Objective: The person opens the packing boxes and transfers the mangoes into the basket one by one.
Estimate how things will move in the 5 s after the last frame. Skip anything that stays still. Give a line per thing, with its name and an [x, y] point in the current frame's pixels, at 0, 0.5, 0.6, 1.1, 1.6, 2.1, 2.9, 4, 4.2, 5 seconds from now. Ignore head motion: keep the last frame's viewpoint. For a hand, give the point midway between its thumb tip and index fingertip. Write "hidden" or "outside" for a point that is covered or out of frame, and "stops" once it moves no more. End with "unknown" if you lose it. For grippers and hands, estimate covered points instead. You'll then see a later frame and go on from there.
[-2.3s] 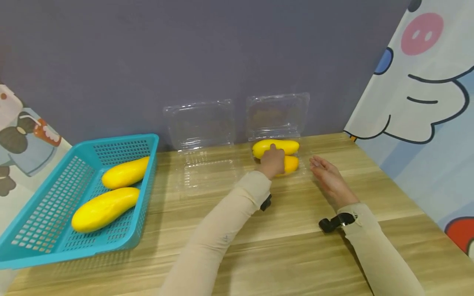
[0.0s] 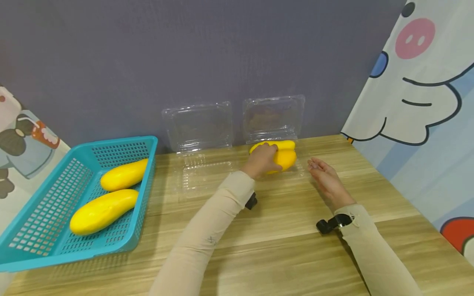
small orange-yellow mango: [281, 160] [279, 154] [278, 153] [274, 144] [256, 139] [238, 135] [187, 137] [119, 151] [107, 152] [80, 166]
left hand: [282, 161] [280, 154] [279, 153] [274, 145] [257, 138] [238, 132] [188, 134] [116, 145] [105, 146] [80, 162]

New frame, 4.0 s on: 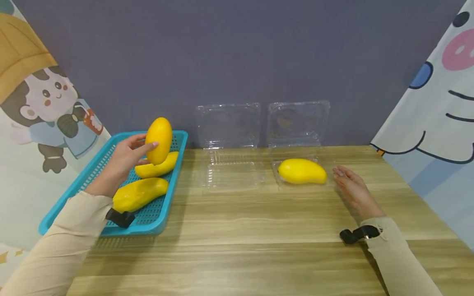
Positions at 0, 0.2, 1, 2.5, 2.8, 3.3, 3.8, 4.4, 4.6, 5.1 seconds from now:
small orange-yellow mango: [159, 141] [148, 141] [123, 152] [130, 170] stops
left hand: [152, 136] [142, 137] [119, 149] [127, 174] [127, 175] [125, 168] [139, 143] [184, 131] [199, 129] [229, 134]

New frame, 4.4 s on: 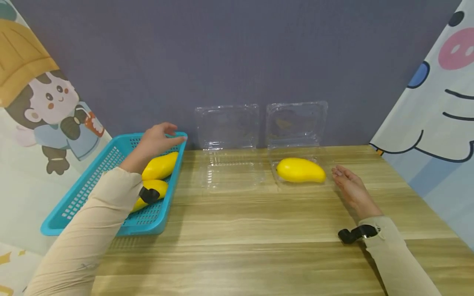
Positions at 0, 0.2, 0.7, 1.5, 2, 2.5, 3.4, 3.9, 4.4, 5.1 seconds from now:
left hand: [183, 132] [198, 130] [227, 135] [265, 145] [279, 150] [291, 154] [300, 164] [298, 167] [296, 168] [300, 166]

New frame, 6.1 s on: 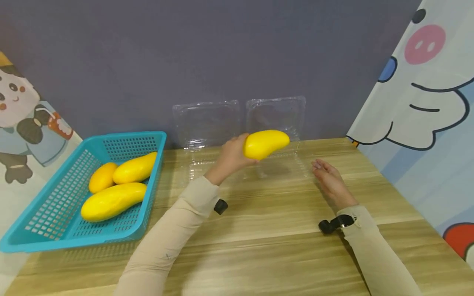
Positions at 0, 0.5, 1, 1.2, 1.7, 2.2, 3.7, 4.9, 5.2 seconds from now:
large yellow mango: [265, 144] [239, 141] [214, 144] [201, 146] [173, 149] [148, 154] [108, 168] [118, 174] [119, 175]
left hand: [256, 148] [230, 147] [204, 149] [192, 152] [165, 155] [138, 159] [93, 174] [103, 176] [103, 176]

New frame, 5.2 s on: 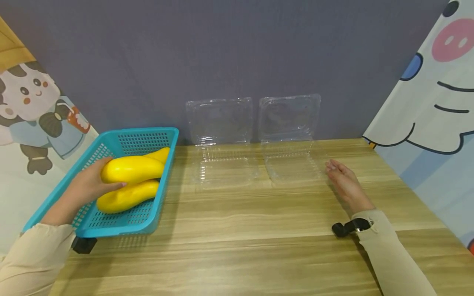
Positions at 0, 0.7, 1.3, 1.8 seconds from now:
right hand: [335, 165] [339, 162] [346, 157] [347, 148]

